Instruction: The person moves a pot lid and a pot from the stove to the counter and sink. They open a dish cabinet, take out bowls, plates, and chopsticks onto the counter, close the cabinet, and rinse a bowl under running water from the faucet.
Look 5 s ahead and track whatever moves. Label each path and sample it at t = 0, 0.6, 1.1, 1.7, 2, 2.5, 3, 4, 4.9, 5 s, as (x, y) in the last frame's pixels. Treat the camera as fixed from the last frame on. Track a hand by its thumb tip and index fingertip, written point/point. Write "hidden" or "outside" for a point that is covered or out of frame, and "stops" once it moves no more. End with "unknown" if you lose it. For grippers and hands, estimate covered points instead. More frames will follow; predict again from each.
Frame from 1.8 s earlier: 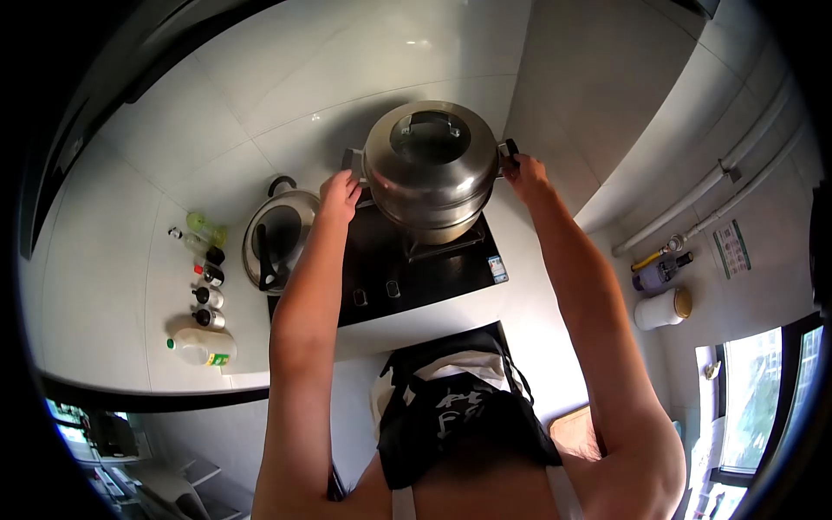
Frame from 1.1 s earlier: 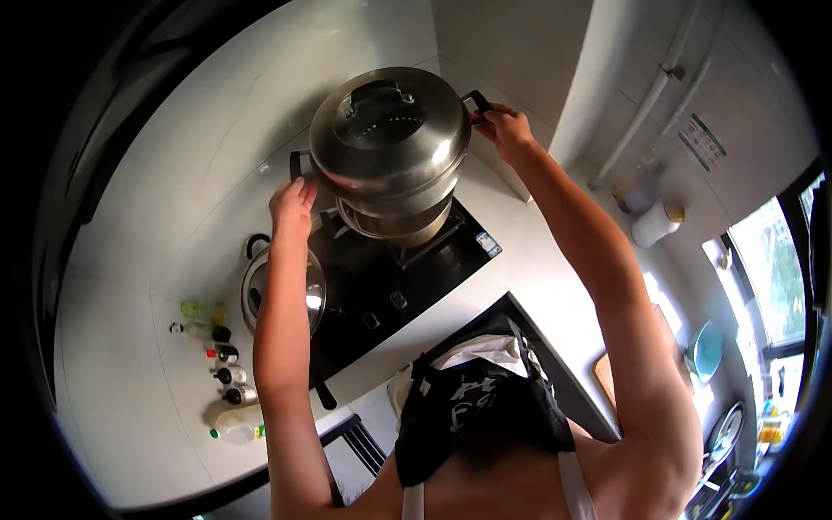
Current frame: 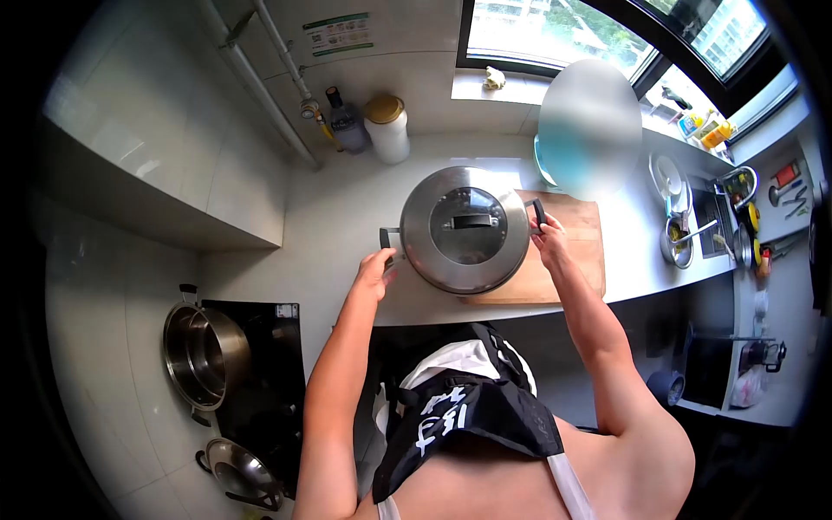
steel steamer top with domed lid: (464, 230) (483, 221) stops
steel pot with two handles: (205, 355) (205, 355) (205, 355) (205, 353) (202, 348) (316, 342) (644, 365) (731, 305) (723, 223) (721, 221)
left hand: (393, 246)/(391, 246) (412, 235)/(413, 235) (207, 398)/(206, 395) (204, 408)/(203, 399) (202, 410)/(194, 394) (279, 445)/(266, 416) (621, 396)/(626, 370) (735, 270)/(726, 261) (724, 232)/(722, 233) (719, 230)/(718, 230)
right hand: (540, 221)/(538, 209) (552, 215)/(550, 205) (564, 251)/(558, 252) (548, 310)/(544, 310) (543, 331)/(541, 331) (578, 355)/(572, 353) (699, 371)/(692, 360) (741, 339)/(741, 334) (733, 251)/(734, 250) (732, 247)/(732, 246)

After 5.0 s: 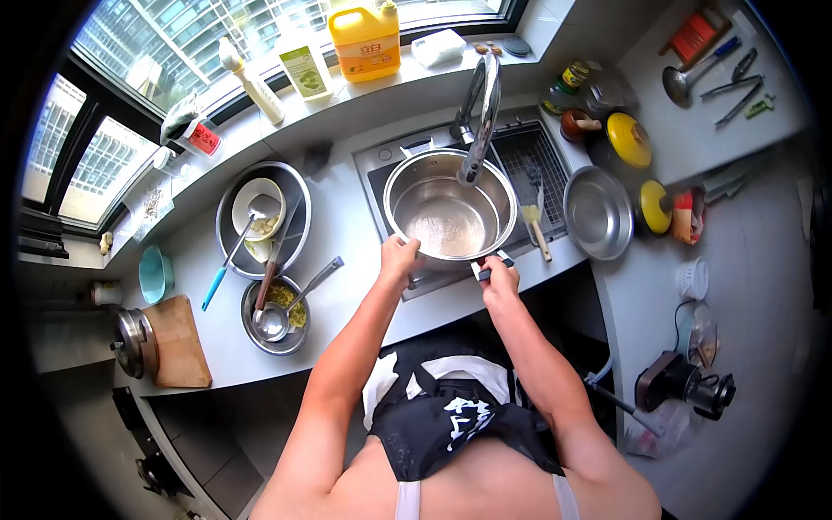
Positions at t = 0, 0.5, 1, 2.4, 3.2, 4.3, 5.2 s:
pull-out dish rack drawer: hidden hidden hidden hidden hidden (322, 341) (319, 361)
left hand: (418, 239)/(412, 242) (416, 232)/(414, 230) (415, 235)/(414, 232) (356, 404)/(360, 406) (318, 427)/(320, 424) (329, 331)/(327, 325) (336, 356)/(330, 351)
right hand: (483, 260)/(491, 253) (472, 255)/(477, 251) (477, 261)/(471, 272) (442, 335)/(437, 332) (406, 437)/(403, 435) (386, 424)/(383, 422) (389, 424)/(387, 422)

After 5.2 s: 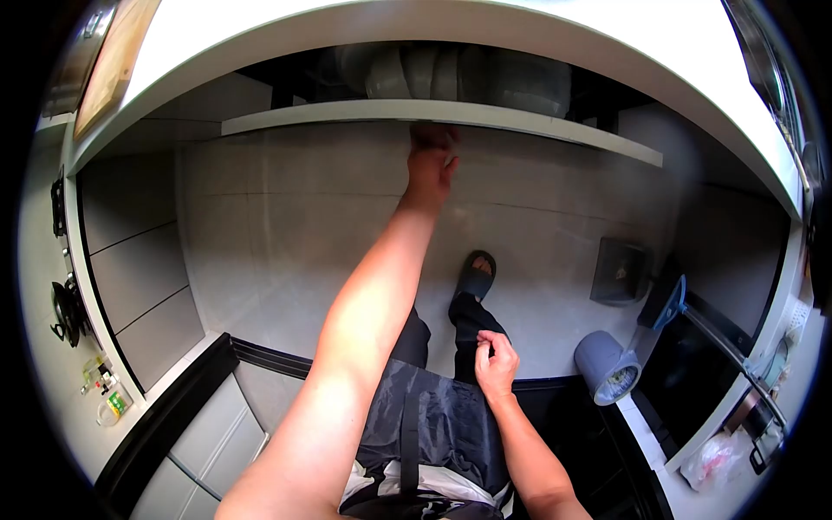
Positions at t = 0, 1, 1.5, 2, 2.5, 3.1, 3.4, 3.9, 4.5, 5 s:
pull-out dish rack drawer: (435, 114) (414, 219) (399, 227) (432, 233) stops
stack of small white bowls: (419, 74) (419, 74) (419, 74) (429, 155) (428, 155) (420, 160) (415, 156) (415, 143) (399, 150) (505, 237)
left hand: (444, 147)/(435, 133) (431, 208)/(427, 196) (444, 221)/(443, 210) (412, 284)/(414, 277) (322, 189)/(337, 182) (391, 120)/(374, 146) (403, 113)/(378, 132) (392, 104)/(386, 134) (350, 108)/(348, 138) (399, 280)/(374, 202)
right hand: (487, 339)/(484, 332) (590, 155)/(584, 139) (503, 135)/(497, 116) (434, 145)/(445, 146) (422, 144)/(432, 145) (405, 134)/(424, 140) (403, 139)/(418, 149) (382, 125)/(401, 137) (368, 147)/(388, 155) (449, 389)/(552, 385)

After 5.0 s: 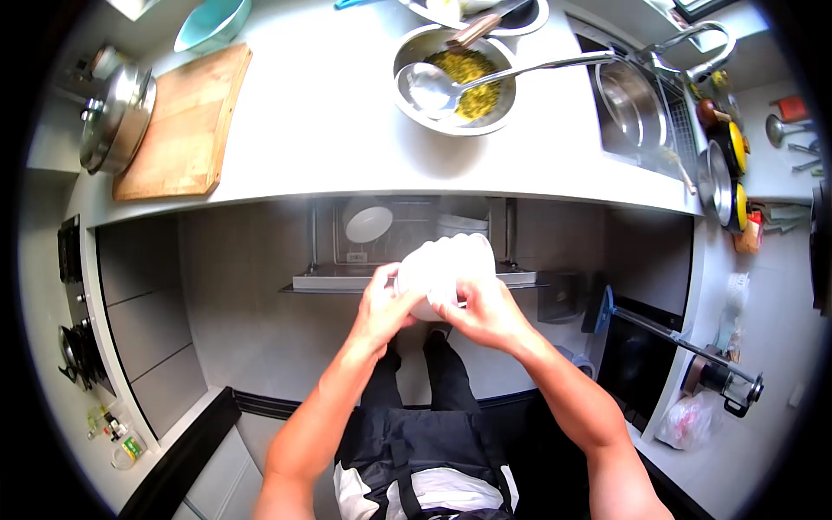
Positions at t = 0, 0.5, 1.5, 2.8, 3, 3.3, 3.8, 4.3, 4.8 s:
stack of small white bowls: (446, 273) (552, 284) (593, 125) (592, 102) (592, 102) (592, 111) (573, 78) (527, 19) (509, 7)
large steel basin holding a bowl and utensils: (474, 12) (474, 12) (474, 12) (463, 4) (461, 6) (449, 10) (368, 9) (346, 11) (346, 12)
left hand: (424, 283)/(406, 268) (526, 298)/(496, 276) (568, 142)/(551, 127) outside/(420, 5) (421, 1)/(417, 2) (405, 3)/(396, 6) (323, 18)/(315, 20) (305, 12)/(306, 23) (325, 77)/(333, 86)
right hand: (438, 300)/(462, 304) (546, 321)/(558, 320) (597, 152)/(604, 153) (619, 128)/(621, 103) (619, 128)/(615, 131) (602, 119)/(588, 123) (588, 77)/(574, 79) (544, 14)/(531, 20) outside/(532, 9)

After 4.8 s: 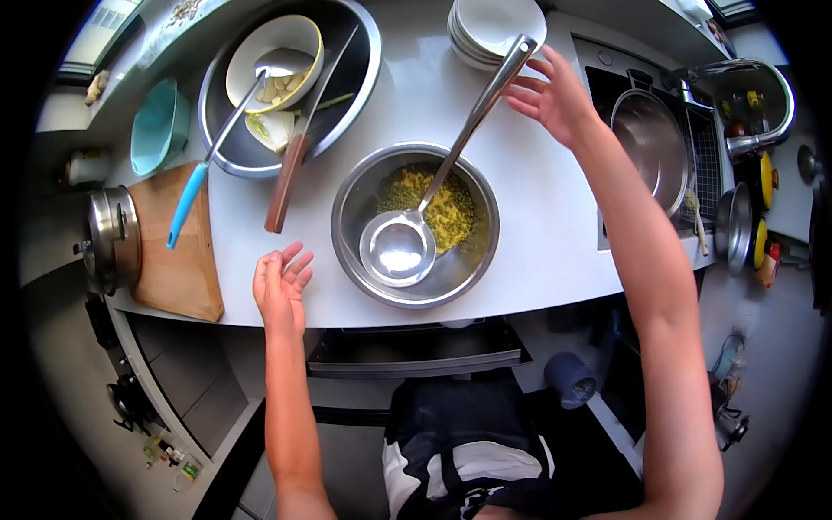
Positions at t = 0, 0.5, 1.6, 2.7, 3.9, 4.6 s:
left hand: (273, 251)/(285, 252) (365, 363)/(367, 375) (412, 303)/(412, 296) (417, 313)/(424, 295) (404, 304)/(402, 285) (390, 291)/(388, 272)
right hand: (543, 52)/(521, 63) (571, 327)/(557, 334) (447, 394)/(442, 391) (438, 377)/(431, 370) (438, 385)/(433, 381) (447, 358)/(448, 355)

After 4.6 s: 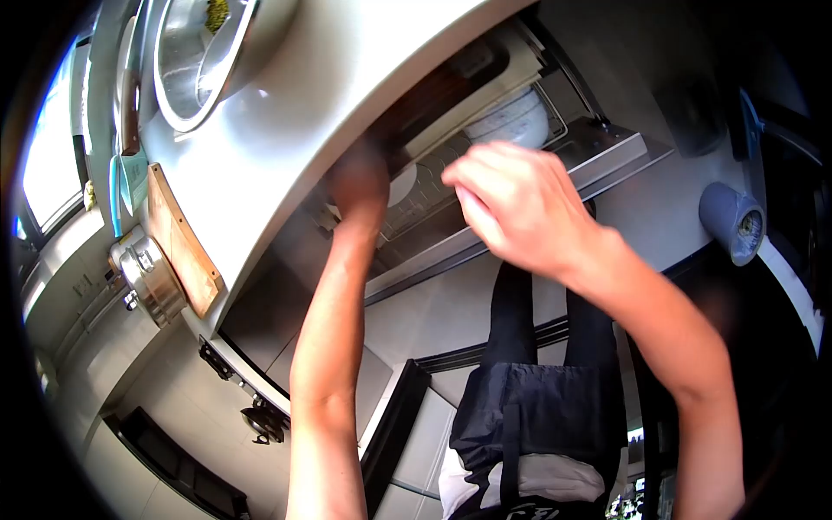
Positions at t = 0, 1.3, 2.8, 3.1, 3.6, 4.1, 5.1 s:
sliding cutlery tray: (439, 101) (383, 170) stops
bunch of brown wooden chopsticks: (429, 99) (388, 167) (408, 256) (401, 286) (262, 390) (90, 59) (120, 80)
left hand: (377, 142)/(361, 120) (405, 256)/(400, 237) (408, 278)/(421, 259) (400, 308)/(410, 289) (206, 412)/(257, 441) (241, 321)/(257, 305) (419, 358)/(426, 352)
right hand: (473, 188)/(468, 178) (431, 174)/(432, 155) (439, 282)/(438, 269) (426, 323)/(430, 325) (314, 481)/(353, 476) unknown

